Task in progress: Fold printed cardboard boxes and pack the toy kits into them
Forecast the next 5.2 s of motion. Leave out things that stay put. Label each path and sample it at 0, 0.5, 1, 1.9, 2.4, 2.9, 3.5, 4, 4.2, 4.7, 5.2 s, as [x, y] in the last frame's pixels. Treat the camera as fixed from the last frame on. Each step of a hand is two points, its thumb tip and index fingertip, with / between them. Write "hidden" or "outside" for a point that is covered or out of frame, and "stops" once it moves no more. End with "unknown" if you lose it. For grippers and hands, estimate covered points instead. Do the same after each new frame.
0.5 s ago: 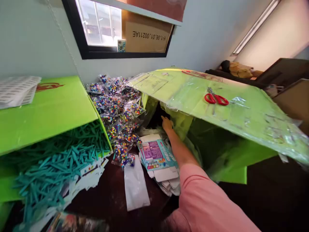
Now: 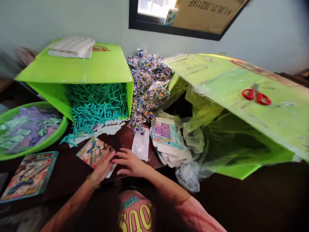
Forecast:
printed toy kit box: [95, 153] [95, 153] [95, 153] [95, 153] [97, 152] [91, 149] [97, 150] [102, 149] [101, 147] [102, 152] [99, 151]
bag of colorful beads: [109, 153] [105, 145] [93, 158] [108, 157] [130, 165] [113, 164] [112, 157] [103, 156] hidden hidden hidden
black pegboard: [112, 151] [110, 151] [91, 144] [106, 153] [123, 159] hidden hidden hidden hidden hidden hidden
teal T-shaped tool: hidden hidden hidden [102, 160] [128, 166] [107, 165] [107, 158] hidden hidden hidden hidden
left hand: [113, 153]/[112, 148] [108, 145]/[109, 144] [93, 150]/[96, 150] [108, 156]/[111, 154] [104, 170]/[105, 161] [98, 165]/[103, 159] [98, 163]/[103, 157] [87, 156]/[94, 154] [85, 154]/[92, 154] [83, 149]/[90, 148] [82, 152]/[89, 151]
right hand: [126, 152]/[121, 148] [115, 146]/[116, 145] [116, 115]/[116, 115] [111, 165]/[114, 150] [132, 166]/[130, 153] [109, 164]/[108, 152] [109, 154]/[110, 141] [104, 148]/[103, 145] [104, 156]/[102, 155] [102, 151]/[99, 146] [90, 164]/[91, 161]

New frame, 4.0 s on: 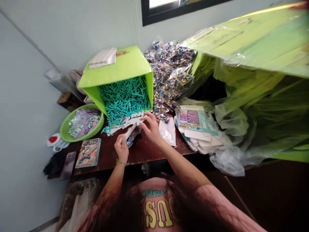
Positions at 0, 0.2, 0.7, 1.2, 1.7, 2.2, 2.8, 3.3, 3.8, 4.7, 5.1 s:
printed toy kit box: [132, 135] [131, 133] [132, 137] [128, 137] [130, 140] [129, 140] [127, 139] [123, 143] [124, 149] [124, 142] [135, 139]
left hand: [124, 134]/[128, 135] [122, 133]/[126, 135] [121, 129]/[124, 130] [120, 131]/[124, 132] [121, 140]/[123, 134] [122, 137]/[122, 134] [124, 135]/[125, 134] [128, 143]/[129, 139] [131, 147]/[130, 152] [118, 148]/[113, 140] [133, 140]/[127, 135]
right hand: [136, 127]/[134, 126] [136, 136]/[134, 136] [134, 131]/[131, 128] [126, 141]/[127, 139] [134, 130]/[133, 128] [134, 128]/[132, 126] [134, 126]/[133, 122] [133, 139]/[135, 140] [132, 152]/[132, 151] [139, 133]/[136, 128] [135, 151]/[130, 151]

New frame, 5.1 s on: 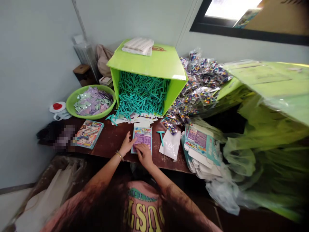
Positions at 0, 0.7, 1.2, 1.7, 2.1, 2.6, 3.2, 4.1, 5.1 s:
printed toy kit box: [142, 139] [151, 139] [144, 141] [141, 143] [140, 143] [140, 141] [139, 142] [147, 143] [76, 136]
left hand: [137, 138]/[131, 131] [140, 147]/[135, 133] [135, 136]/[135, 131] [136, 135]/[137, 133] [133, 135]/[136, 131] [134, 140]/[135, 131] [134, 143]/[136, 138] [143, 158]/[146, 147] [89, 133]/[86, 128]
right hand: [136, 150]/[131, 148] [164, 136]/[159, 130] [154, 137]/[149, 133] [146, 139]/[141, 134] [144, 136]/[141, 133] [145, 135]/[141, 133] [143, 144]/[138, 139] [146, 155]/[150, 144] [157, 152]/[156, 145]

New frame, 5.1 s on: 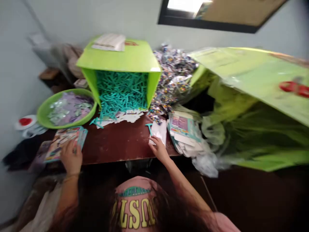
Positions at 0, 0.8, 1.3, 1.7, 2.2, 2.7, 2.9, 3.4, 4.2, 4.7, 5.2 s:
printed toy kit box: [65, 143] [74, 137] stops
printed toy kit box: [183, 127] [192, 135] [190, 133] [148, 132] [134, 149] [128, 162] [126, 163] [126, 163] [115, 155] [115, 138] [114, 140]
bunch of white instruction cards: hidden hidden hidden hidden hidden hidden hidden hidden hidden [140, 116] [136, 128]
left hand: [80, 139]/[76, 134] [147, 148]/[148, 145] [149, 154]/[149, 151] [137, 133]/[136, 129] [124, 137]/[110, 127] [117, 146]/[116, 139] [117, 147]/[122, 142] [110, 148]/[115, 143] [93, 151]/[95, 147] [133, 152]/[129, 140] [126, 151]/[127, 145]
right hand: [151, 145]/[149, 139] [176, 143]/[176, 144] [185, 132]/[188, 128] [143, 145]/[146, 132] [140, 142]/[140, 131] [133, 142]/[130, 146] [127, 143]/[123, 143] [126, 146]/[121, 147] [124, 159]/[122, 148] [137, 119]/[136, 117] [138, 135]/[138, 129]

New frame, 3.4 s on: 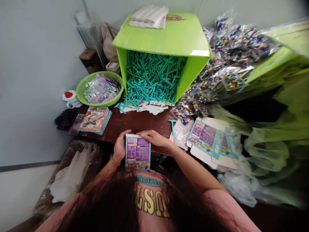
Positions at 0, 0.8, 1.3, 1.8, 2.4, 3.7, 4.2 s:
printed toy kit box: [138, 152] [128, 142] [129, 125] [127, 127] [121, 127] [118, 123] [123, 126]
bunch of white instruction cards: hidden hidden [158, 108] [151, 120] [150, 120] [149, 126] [149, 125]
left hand: [124, 135]/[129, 130] [109, 134]/[111, 131] [145, 142]/[143, 130] [139, 140]/[140, 135] [110, 129]/[116, 129] [102, 125]/[109, 129] [116, 131]/[121, 127]
right hand: [140, 135]/[135, 136] [137, 148]/[136, 137] [154, 111]/[153, 107] [152, 126]/[154, 120] [151, 125]/[150, 125] [147, 109]/[145, 105] [147, 116]/[144, 113]

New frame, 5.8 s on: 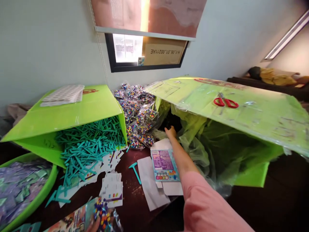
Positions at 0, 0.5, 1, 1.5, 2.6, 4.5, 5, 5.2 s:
printed toy kit box: [72, 221] [72, 221] [72, 221] [72, 221] outside outside outside outside
bag of colorful beads: hidden [109, 217] [95, 222] outside [113, 203] outside hidden hidden
black pegboard: hidden [170, 125] [81, 219] [68, 226] [101, 208] hidden hidden hidden
teal T-shaped tool: hidden hidden hidden [119, 163] [111, 204] hidden hidden hidden
right hand: [166, 129]/[169, 127] [166, 134]/[164, 137] [104, 157]/[105, 157] [119, 166]/[117, 170] [115, 205]/[112, 196] [91, 228]/[88, 222] [88, 222]/[80, 218] outside

